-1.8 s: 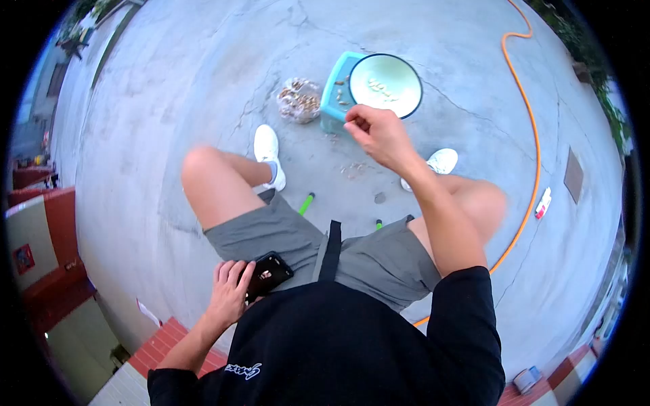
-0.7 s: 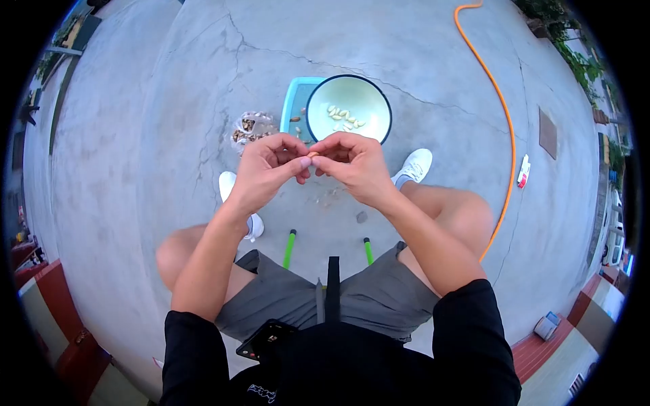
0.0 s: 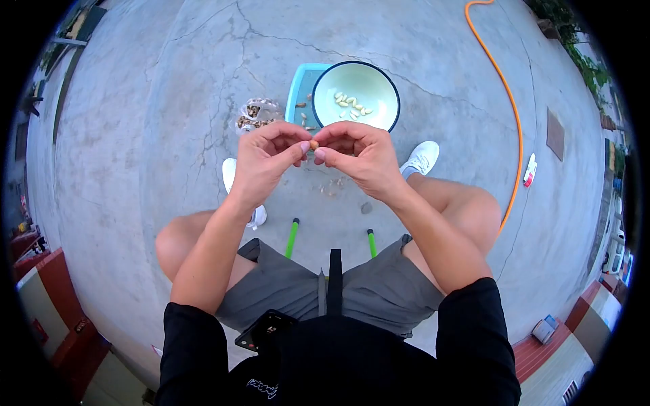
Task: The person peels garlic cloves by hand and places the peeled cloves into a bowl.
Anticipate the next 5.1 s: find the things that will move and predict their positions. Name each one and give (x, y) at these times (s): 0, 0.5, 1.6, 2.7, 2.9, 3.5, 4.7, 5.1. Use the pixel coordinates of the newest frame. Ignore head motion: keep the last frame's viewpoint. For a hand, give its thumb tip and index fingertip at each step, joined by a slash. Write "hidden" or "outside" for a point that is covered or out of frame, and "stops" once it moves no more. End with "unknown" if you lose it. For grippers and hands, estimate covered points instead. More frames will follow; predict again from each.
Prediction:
garlic clove: (313, 145) (314, 147) (312, 155) (314, 156) (314, 156) (315, 154) (321, 176) (322, 177)
left hand: (306, 142)/(308, 134) (306, 147)/(308, 141) (307, 153)/(308, 154) (311, 152)/(311, 152) (310, 152)/(310, 152) (308, 151)/(309, 146) (308, 175)/(310, 167) (305, 176)/(310, 169)
right hand: (321, 149)/(318, 137) (320, 153)/(316, 140) (320, 156)/(317, 149) (323, 156)/(319, 147) (321, 157)/(317, 147) (321, 158)/(317, 144) (330, 180)/(329, 168) (332, 186)/(329, 171)

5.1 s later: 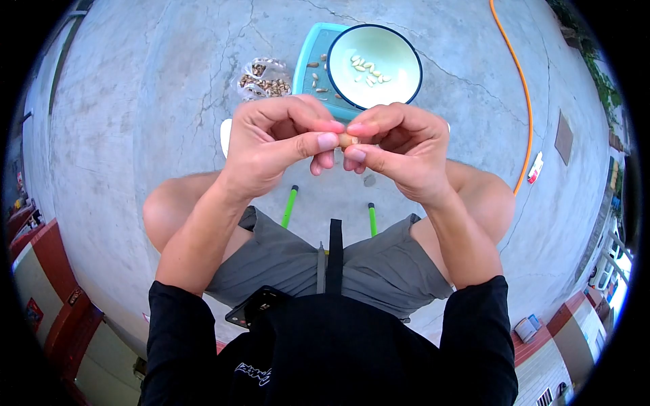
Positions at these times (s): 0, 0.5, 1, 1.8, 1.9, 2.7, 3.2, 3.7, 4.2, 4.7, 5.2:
garlic clove: (347, 140) (345, 133) (336, 130) (337, 131) (336, 132) (330, 131) (340, 128) (339, 127) (342, 127) (346, 123) (343, 120)
left hand: (326, 137)/(333, 128) (325, 132)/(330, 117) (326, 132)/(329, 120) (324, 135)/(328, 125) (326, 135)/(330, 125) (322, 136)/(324, 128) (318, 125)/(317, 119) (331, 129)/(324, 128) (319, 122)/(315, 118) (329, 120)/(334, 113) (325, 122)/(329, 122)
right hand: (357, 152)/(357, 133) (349, 138)/(348, 121) (342, 132)/(344, 120) (342, 136)/(346, 123) (341, 135)/(343, 123) (336, 139)/(338, 128) (348, 138)/(352, 125) (346, 135)/(350, 125) (351, 134)/(355, 121) (351, 129)/(356, 110) (354, 125)/(350, 109)

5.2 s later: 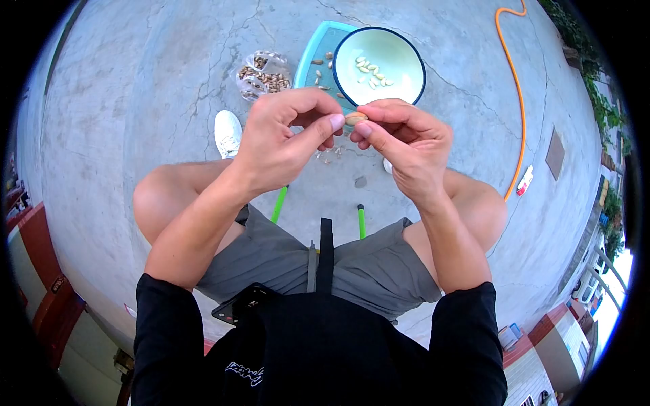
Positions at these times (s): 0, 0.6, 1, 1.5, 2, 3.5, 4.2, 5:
garlic clove: (355, 119) (356, 123) (325, 111) (354, 129) (346, 126) (353, 130) (348, 137) (354, 129)
left hand: (337, 119)/(341, 119) (340, 126)/(343, 124) (338, 131)/(333, 124) (341, 135)/(335, 132) (340, 132)/(326, 129) (342, 134)/(342, 127) (336, 134)/(336, 132) (342, 126)/(345, 123)
right hand: (365, 124)/(364, 108) (367, 126)/(362, 108) (362, 123)/(361, 112) (362, 118)/(359, 109) (353, 127)/(353, 115) (361, 133)/(356, 120) (357, 139)/(352, 127) (359, 133)/(356, 121)

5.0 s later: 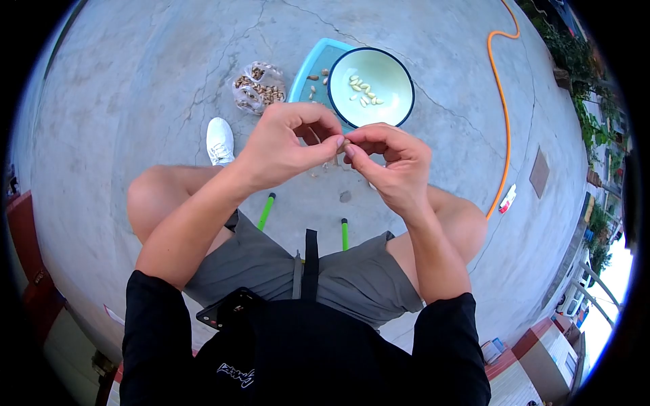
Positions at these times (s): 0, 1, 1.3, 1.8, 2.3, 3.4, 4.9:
left hand: (335, 140)/(338, 137) (345, 137)/(342, 131) (343, 137)/(341, 135) (344, 139)/(341, 137) (343, 131)/(349, 127) (341, 135)/(350, 126) (337, 133)/(346, 121)
right hand: (350, 147)/(348, 136) (357, 140)/(359, 127) (362, 141)/(360, 130) (369, 140)/(366, 133) (364, 141)/(365, 132) (367, 138)/(363, 124) (355, 143)/(359, 127)

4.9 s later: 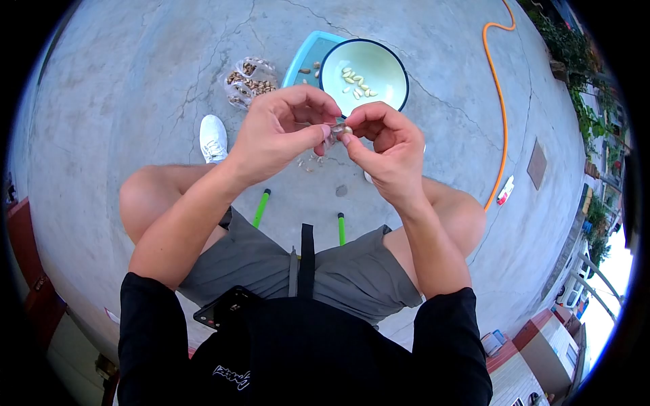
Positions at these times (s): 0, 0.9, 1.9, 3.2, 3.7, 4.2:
garlic clove: (343, 130) (365, 136) (343, 136) hidden hidden hidden
left hand: (328, 125)/(336, 113) (339, 154)/(340, 147) (338, 141)/(337, 135) (286, 159)/(284, 148) (240, 116)/(245, 95) (254, 112)/(260, 92)
right hand: (347, 135)/(350, 118) (374, 140)/(375, 122) (355, 130)/(351, 128) (255, 136)/(252, 124) (246, 87)/(246, 86) (249, 96)/(250, 93)

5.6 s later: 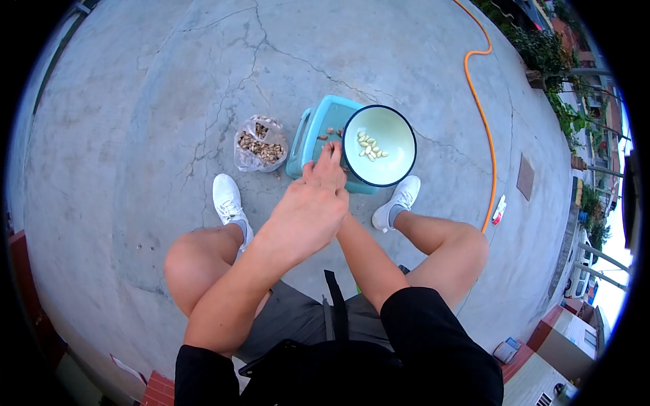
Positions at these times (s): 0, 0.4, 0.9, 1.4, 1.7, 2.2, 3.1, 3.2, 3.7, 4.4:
garlic clove: hidden hidden (367, 163) (399, 196) (403, 196) (399, 206) (398, 208) (398, 210) (397, 215) (396, 201)
left hand: (338, 212)/(333, 194) (338, 208)/(335, 184) (352, 175)/(358, 159) (394, 195)/(396, 187) (396, 195)/(397, 190) (392, 199)/(388, 202) (391, 201)/(390, 202) (393, 204)/(392, 205) (390, 208)/(388, 210) (390, 200)/(388, 197)
right hand: (314, 161)/(330, 143) (313, 169)/(321, 152) (374, 163)/(372, 155) (407, 195)/(402, 188) (412, 196)/(407, 188) (406, 208)/(406, 203) (407, 206)/(401, 199) (407, 209)/(400, 200) (409, 212)/(402, 203) (400, 206)/(399, 189)

